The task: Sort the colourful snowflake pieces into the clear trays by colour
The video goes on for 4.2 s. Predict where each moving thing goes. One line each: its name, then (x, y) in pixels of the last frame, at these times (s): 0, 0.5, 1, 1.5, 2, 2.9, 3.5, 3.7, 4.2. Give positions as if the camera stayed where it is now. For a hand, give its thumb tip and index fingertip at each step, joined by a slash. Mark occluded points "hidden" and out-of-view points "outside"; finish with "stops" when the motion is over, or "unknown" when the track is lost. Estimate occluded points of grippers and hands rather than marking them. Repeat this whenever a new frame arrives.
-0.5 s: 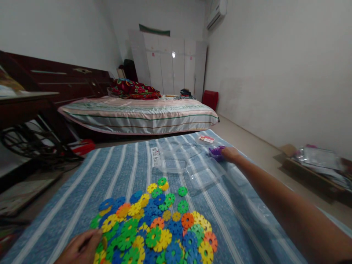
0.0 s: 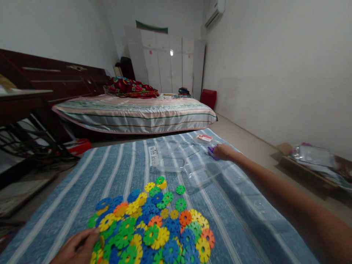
clear plastic tray: (254, 206) (254, 206) (254, 206) (254, 206) (254, 206) (254, 206) (254, 206) (259, 214) (235, 215)
clear plastic tray: (199, 173) (199, 173) (199, 173) (199, 173) (203, 182) (209, 182) (212, 187) stops
right hand: (214, 155)/(217, 156) (230, 167)/(230, 166) (240, 166)/(238, 166) (214, 220)/(214, 220) (205, 203)/(205, 201) (201, 194)/(204, 193) (262, 225)/(258, 220) (264, 227)/(258, 228) (238, 236)/(235, 239)

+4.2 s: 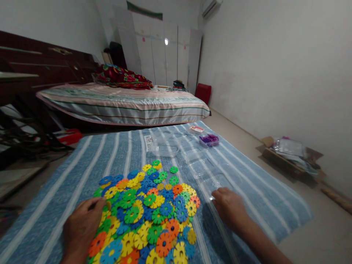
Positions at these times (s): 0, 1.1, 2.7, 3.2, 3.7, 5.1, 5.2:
clear plastic tray: (200, 169) (200, 169) hidden (198, 160) (198, 160) (199, 164) (199, 164)

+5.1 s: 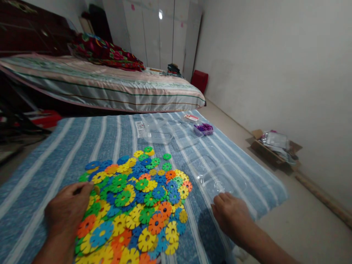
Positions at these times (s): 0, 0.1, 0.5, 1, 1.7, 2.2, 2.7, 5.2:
clear plastic tray: (213, 186) (213, 186) (214, 182) (214, 180) (213, 181) (209, 173) (206, 170) (210, 179)
left hand: (91, 183)/(91, 188) (91, 183)/(90, 188) (91, 183)/(90, 189) (91, 184)/(90, 190) (90, 184)/(90, 190) (90, 183)/(90, 189) (89, 184)/(90, 189) (91, 191)/(96, 194)
right hand: (219, 205)/(218, 213) (219, 209)/(219, 217) (212, 198)/(212, 202) (211, 197)/(211, 201) (211, 195)/(211, 200) (204, 185)/(205, 188) (201, 180)/(202, 183) unknown

